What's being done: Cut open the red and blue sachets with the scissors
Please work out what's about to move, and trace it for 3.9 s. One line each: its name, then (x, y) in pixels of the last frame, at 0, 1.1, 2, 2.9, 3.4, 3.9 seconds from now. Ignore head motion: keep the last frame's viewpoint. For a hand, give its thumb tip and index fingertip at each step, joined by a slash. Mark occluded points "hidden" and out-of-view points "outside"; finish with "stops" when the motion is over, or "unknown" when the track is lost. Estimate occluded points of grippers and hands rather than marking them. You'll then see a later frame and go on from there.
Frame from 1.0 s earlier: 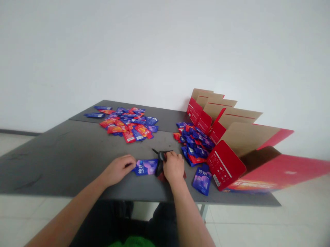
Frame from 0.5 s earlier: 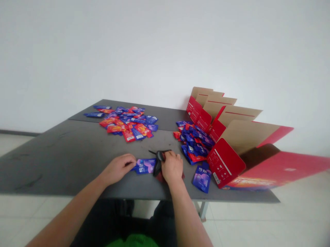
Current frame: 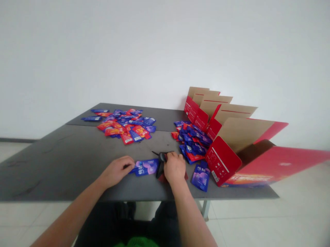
dark red and gray cloth with black trim: (164, 167) (163, 173) (169, 171) (165, 192) (170, 198) (168, 196)
blue sachet: (146, 167) (149, 167) (152, 164) (155, 168) (165, 167) (160, 170)
left hand: (135, 165)/(134, 169) (144, 178)/(146, 168) (149, 162)/(143, 163) (147, 168)/(142, 165) (161, 176)/(162, 166) (157, 175)/(159, 169)
right hand: (165, 159)/(165, 160) (168, 167)/(167, 162) (175, 167)/(174, 157) (172, 194)/(169, 179) (174, 198)/(172, 186) (172, 199)/(170, 187)

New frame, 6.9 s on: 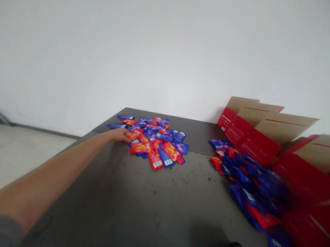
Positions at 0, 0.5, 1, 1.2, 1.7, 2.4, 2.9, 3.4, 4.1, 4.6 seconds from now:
dark red and gray cloth with black trim: hidden hidden hidden outside (170, 243) (195, 218) (195, 216) (190, 218) (155, 238) (156, 236)
red and orange sachet: (132, 135) (125, 140) (108, 178) (126, 226) outside (163, 230) (166, 230) (166, 232) hidden hidden
left hand: (130, 142)/(127, 141) (123, 142)/(123, 141) (100, 173)/(101, 170) (118, 211)/(117, 204) (152, 218)/(144, 217) (148, 215)/(146, 211) (148, 216)/(147, 211) (151, 220)/(149, 215) (145, 225)/(146, 219) (146, 225)/(147, 220)

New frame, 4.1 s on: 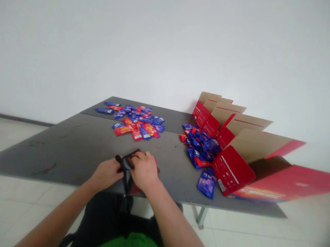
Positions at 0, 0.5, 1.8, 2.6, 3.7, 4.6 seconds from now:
dark red and gray cloth with black trim: (132, 172) (133, 171) (157, 162) (171, 168) (169, 168) (135, 166)
red and orange sachet: hidden hidden (139, 166) (141, 165) (144, 157) hidden
left hand: (127, 170)/(127, 168) (127, 169)/(128, 169) (129, 170)/(133, 164) (129, 170)/(134, 163) (139, 164)/(133, 167) (135, 164)/(134, 166)
right hand: (136, 164)/(136, 161) (138, 162)/(137, 160) (155, 155)/(156, 154) (175, 162)/(174, 160) (172, 165)/(169, 158) (139, 161)/(139, 156)

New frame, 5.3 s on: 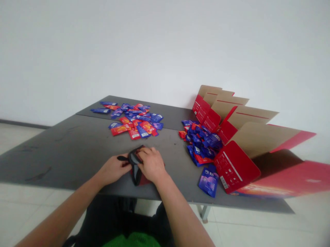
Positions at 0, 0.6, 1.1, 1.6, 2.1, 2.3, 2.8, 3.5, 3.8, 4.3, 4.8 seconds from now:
dark red and gray cloth with black trim: (138, 165) (137, 170) (144, 163) (162, 159) (163, 158) (137, 168) (157, 157) (148, 166) (148, 161) (164, 180) (165, 186)
red and orange sachet: hidden hidden hidden (145, 164) (146, 164) (145, 164) (144, 164) (138, 166) (142, 164) (148, 162) (150, 161)
left hand: (132, 163)/(133, 165) (133, 165)/(133, 167) (133, 169)/(133, 169) (135, 169)/(138, 165) (135, 169)/(138, 164) (132, 169)/(131, 171) (134, 169)/(137, 165) (135, 168)/(137, 166) (134, 168)/(136, 168) (135, 167)/(138, 165) (142, 177)/(145, 165)
right hand: (139, 161)/(139, 156) (139, 164)/(139, 159) (147, 157)/(147, 153) (161, 152)/(161, 151) (163, 152)/(163, 151) (142, 159)/(143, 158) (157, 152)/(158, 150) (149, 159)/(150, 157) (149, 154)/(151, 152) (170, 170)/(168, 167) (170, 179)/(168, 172)

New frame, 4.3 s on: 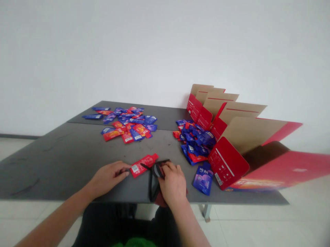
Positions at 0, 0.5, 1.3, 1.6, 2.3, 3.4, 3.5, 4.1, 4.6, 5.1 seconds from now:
dark red and gray cloth with black trim: (159, 183) (160, 189) (161, 192) (161, 192) (163, 192) (164, 187) (163, 187) (164, 185) (164, 186) (162, 190)
red and orange sachet: (143, 165) (145, 164) (151, 162) (153, 161) (152, 148) (201, 131) stops
red and orange sachet: (112, 135) (112, 135) (112, 135) (112, 135) (112, 135) (112, 135) (112, 135) (112, 135) (116, 138) (115, 149)
left hand: (129, 172)/(132, 169) (135, 182)/(139, 169) unknown
right hand: (164, 173)/(163, 169) (165, 182)/(162, 174) (168, 187)/(164, 178) (168, 186)/(164, 177) (166, 187)/(163, 179) (165, 192)/(162, 179) (166, 192)/(162, 178) (169, 191)/(164, 178) (169, 189)/(164, 179) (167, 188)/(163, 178)

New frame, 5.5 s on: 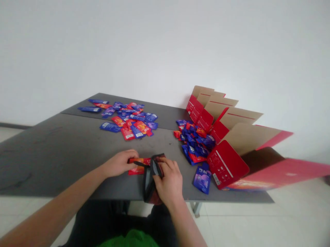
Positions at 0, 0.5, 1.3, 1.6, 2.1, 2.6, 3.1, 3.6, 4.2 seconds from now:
dark red and gray cloth with black trim: (154, 178) (160, 169) (165, 167) (136, 176) (135, 174) (136, 173) (140, 172) (146, 170) (139, 173)
red and orange sachet: (138, 166) (142, 168) (146, 168) (160, 166) (160, 166) (162, 166) hidden hidden (166, 166)
left hand: (137, 166)/(137, 165) (139, 166)/(142, 164) (137, 173)/(141, 165) (133, 171)/(140, 164) (134, 171)/(139, 165) (134, 171)/(140, 165) (135, 172)/(140, 166) (137, 172)/(141, 166) (138, 171)/(143, 167)
right hand: (157, 172)/(153, 166) (165, 160)/(163, 158) (166, 159)/(166, 157) (136, 169)/(135, 166) (139, 167)/(138, 166) (140, 164)/(139, 163) (144, 165)/(144, 162) (150, 163)/(148, 159) (143, 166)/(143, 163)

